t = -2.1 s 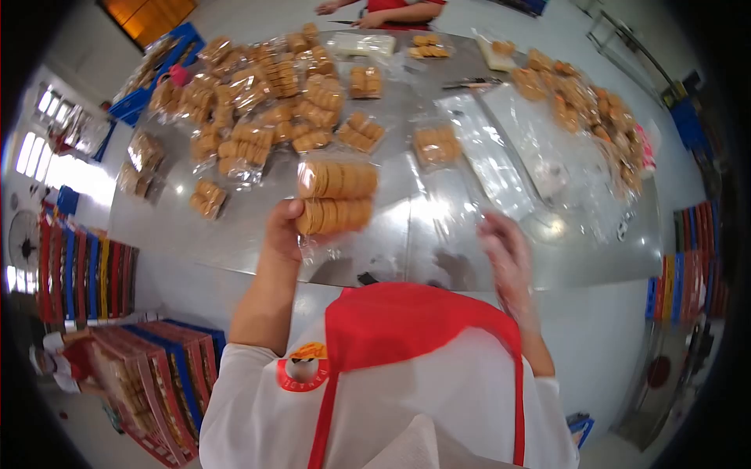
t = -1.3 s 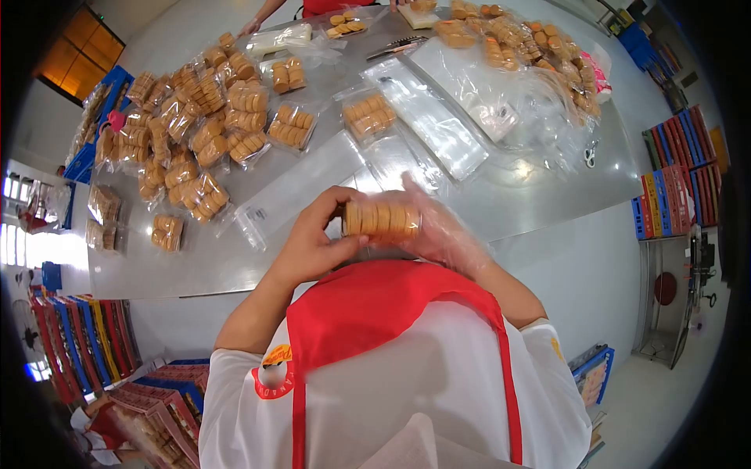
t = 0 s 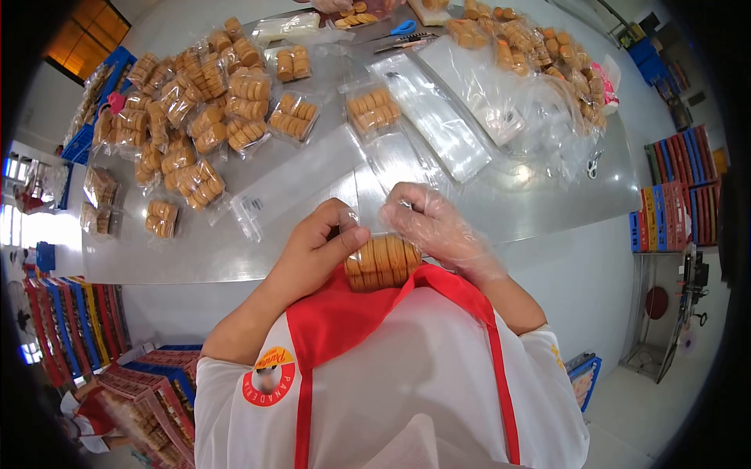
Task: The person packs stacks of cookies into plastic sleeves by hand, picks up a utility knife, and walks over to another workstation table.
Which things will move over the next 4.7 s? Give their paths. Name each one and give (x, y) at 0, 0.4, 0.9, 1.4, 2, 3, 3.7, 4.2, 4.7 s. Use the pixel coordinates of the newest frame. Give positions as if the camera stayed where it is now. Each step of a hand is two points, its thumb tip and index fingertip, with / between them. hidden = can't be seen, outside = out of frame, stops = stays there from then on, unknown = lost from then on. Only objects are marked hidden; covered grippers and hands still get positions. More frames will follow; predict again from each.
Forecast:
small clear pack of cookies: (383, 260) (378, 262) (371, 255) (402, 217) (491, 233) (449, 171) (394, 167) (390, 128) (391, 124)
long plastic sleeve holding cookie packs: (391, 143) (391, 143) (391, 143) (391, 143) (402, 149) (417, 172) (417, 192) (410, 159) (405, 160)
left hand: (361, 230)/(354, 237) (350, 225)/(350, 227) (362, 259)/(362, 238) (400, 216)/(392, 218) (422, 203)/(437, 191) (458, 217)/(478, 184) (455, 255)/(469, 222) (443, 245)/(463, 217) (265, 147)/(242, 124)
right hand: (386, 207)/(396, 225) (381, 218)/(390, 225) (385, 252)/(382, 235) (445, 213)/(408, 171) (513, 240)/(506, 208) (465, 196)/(450, 178) (416, 180)/(409, 182) (396, 147)/(401, 151) (500, 243)/(497, 242)

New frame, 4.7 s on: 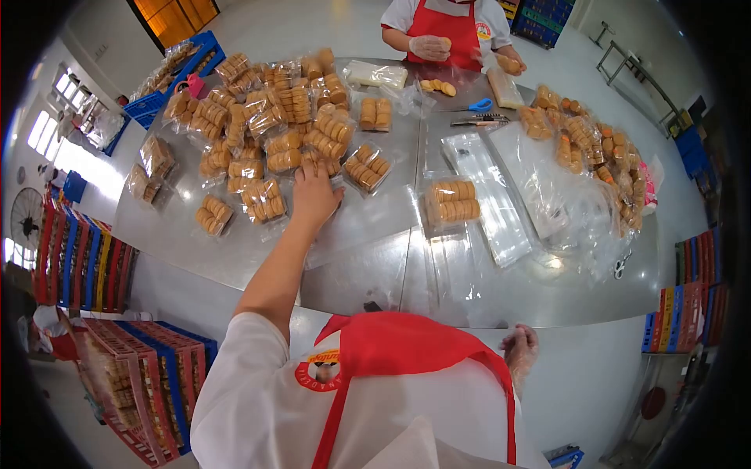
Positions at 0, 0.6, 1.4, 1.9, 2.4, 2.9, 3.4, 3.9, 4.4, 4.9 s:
small clear pack of cookies: (320, 163) (356, 230) (422, 312) (420, 317) (421, 321) (420, 328) (418, 324) (485, 316) (527, 335) (506, 300)
long plastic sleeve holding cookie packs: (456, 232) (456, 232) (456, 232) (456, 232) (456, 232) (456, 232) (456, 232) (456, 232) (457, 238) (472, 240)
left hand: (336, 188)/(320, 159) (336, 211)/(337, 209) (417, 277)/(418, 280) (418, 280)/(408, 286) (411, 292)/(418, 286) (399, 314)/(417, 304) (407, 304)/(417, 300) (483, 278)/(485, 279) (471, 302)/(478, 294) (499, 282)/(528, 273)
right hand: (521, 328)/(518, 326) (534, 310)/(536, 299) (450, 279)/(451, 289) (449, 280)/(442, 286) (443, 288)/(439, 291) (441, 317)/(429, 307) (430, 330)/(429, 299) (498, 324)/(508, 277) (545, 348)/(541, 317) (501, 309)/(532, 276)

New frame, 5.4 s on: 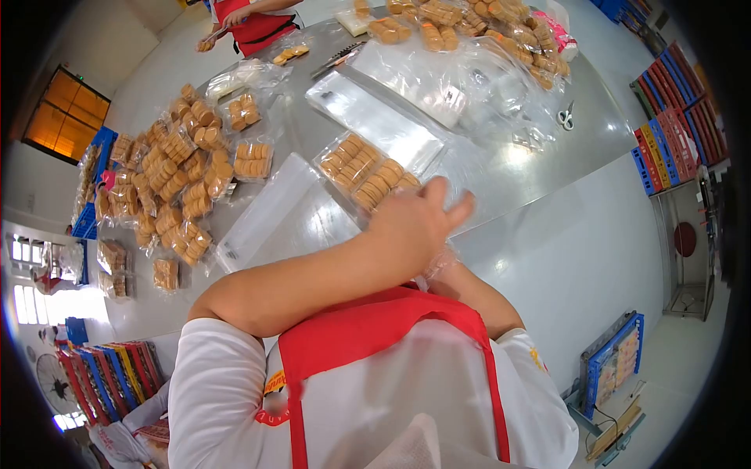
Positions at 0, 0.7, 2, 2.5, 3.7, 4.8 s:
small clear pack of cookies: (350, 161) (323, 92) (297, 132) stops
small clear pack of cookies: (386, 186) (326, 134) (319, 168) stops
small clear pack of cookies: (191, 240) (191, 240) (191, 240) (190, 240) (321, 258) (328, 275)
long plastic sleeve holding cookie packs: (378, 183) (340, 132) (319, 168) stops
left hand: (421, 238)/(443, 198) (355, 218)/(352, 199) (313, 243)/(309, 235) (194, 238)/(174, 246) (296, 231)/(304, 230) (300, 245)/(301, 250)
right hand: (393, 191)/(393, 181) (318, 151)/(309, 120) (325, 206)/(296, 182) (392, 205)/(384, 204) (310, 224)/(312, 226) (326, 231)/(322, 236)

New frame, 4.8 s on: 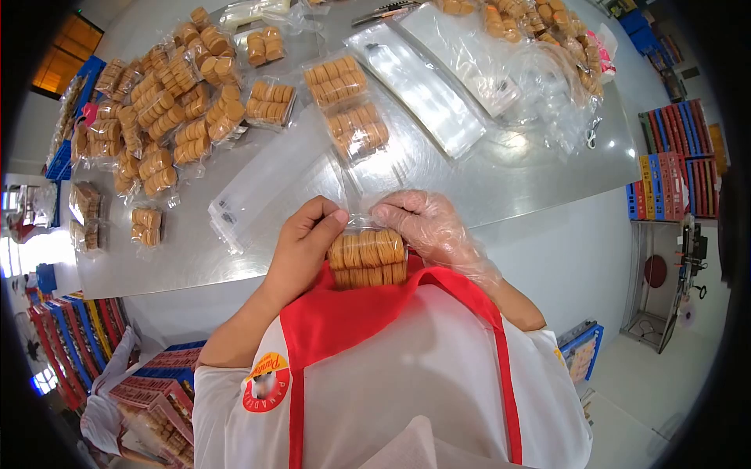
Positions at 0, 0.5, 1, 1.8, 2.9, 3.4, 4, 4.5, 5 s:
small clear pack of cookies: (368, 258) (369, 266) (379, 246) (415, 210) (450, 168) (402, 153) hidden hidden hidden
long plastic sleeve holding cookie packs: (356, 127) (356, 127) (356, 127) (358, 126) (401, 155) (391, 150) (415, 127) (340, 212) (186, 297)
left hand: (342, 220)/(341, 226) (343, 236)/(352, 234) (377, 255)/(362, 235) (379, 184)/(395, 160) (449, 220)/(464, 187) (445, 221)/(458, 191) (388, 157)/(343, 41) (323, 248)/(328, 132) (195, 332)/(149, 225)
right hand: (383, 211)/(371, 213) (384, 235)/(378, 238) (428, 237)/(388, 203) (421, 208)/(403, 187) (466, 182)/(446, 173) (446, 179)/(434, 169) outside (294, 178)/(311, 151) (116, 368)/(134, 332)

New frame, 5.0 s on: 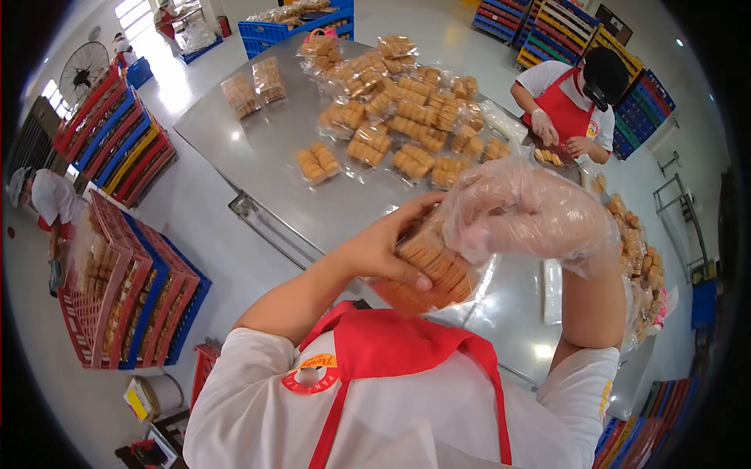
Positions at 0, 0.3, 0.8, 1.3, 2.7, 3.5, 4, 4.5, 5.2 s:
long plastic sleeve holding cookie packs: (429, 260) (288, 179) (222, 136) (202, 121) (221, 108) stops
empty clear plastic sleeve: (438, 247) (438, 247) (438, 247) (438, 247) (437, 255) (472, 281) (491, 263) (472, 268) (442, 271)
left hand: (427, 287)/(449, 196) (287, 217)/(317, 141) (176, 145)/(182, 143) (191, 128)/(190, 128) (435, 287)/(451, 263) (498, 245)/(497, 248) (514, 219)/(514, 229) (492, 232)/(485, 251) (443, 238)/(437, 242)
right hand: (467, 248)/(473, 247) (276, 186)/(292, 186) (247, 91)/(247, 120) (224, 115)/(216, 125) (446, 411)/(424, 422) (520, 310)/(513, 315) (537, 251)/(531, 253) (508, 255)/(504, 257) (592, 252)/(586, 253)

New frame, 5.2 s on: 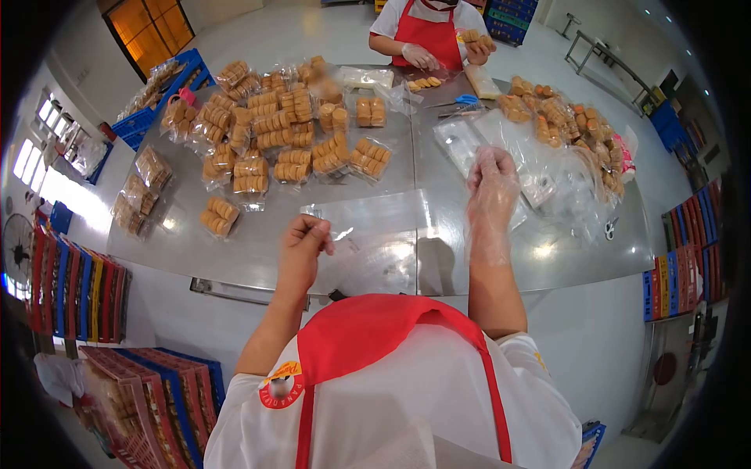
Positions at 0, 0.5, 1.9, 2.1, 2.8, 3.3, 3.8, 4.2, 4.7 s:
empty clear plastic sleeve: (358, 249) (330, 262) (370, 249) (373, 246) (366, 239) (385, 212) (390, 232) (395, 230) (422, 254)
left hand: (325, 224)/(325, 230) (335, 208)/(334, 229) (343, 247)/(350, 250) (343, 245)/(350, 248) (346, 234)/(345, 243) (321, 236)/(344, 224) (339, 240)/(374, 196) (337, 232)/(364, 206) (359, 244)/(395, 207)
right hand: (487, 148)/(481, 152) (352, 257)/(357, 260) (363, 230)/(360, 222) (362, 232)/(361, 223) (368, 245)/(371, 230) (408, 209)/(411, 217) (384, 257)/(369, 246) (384, 241)/(361, 221) (388, 259)/(366, 244)

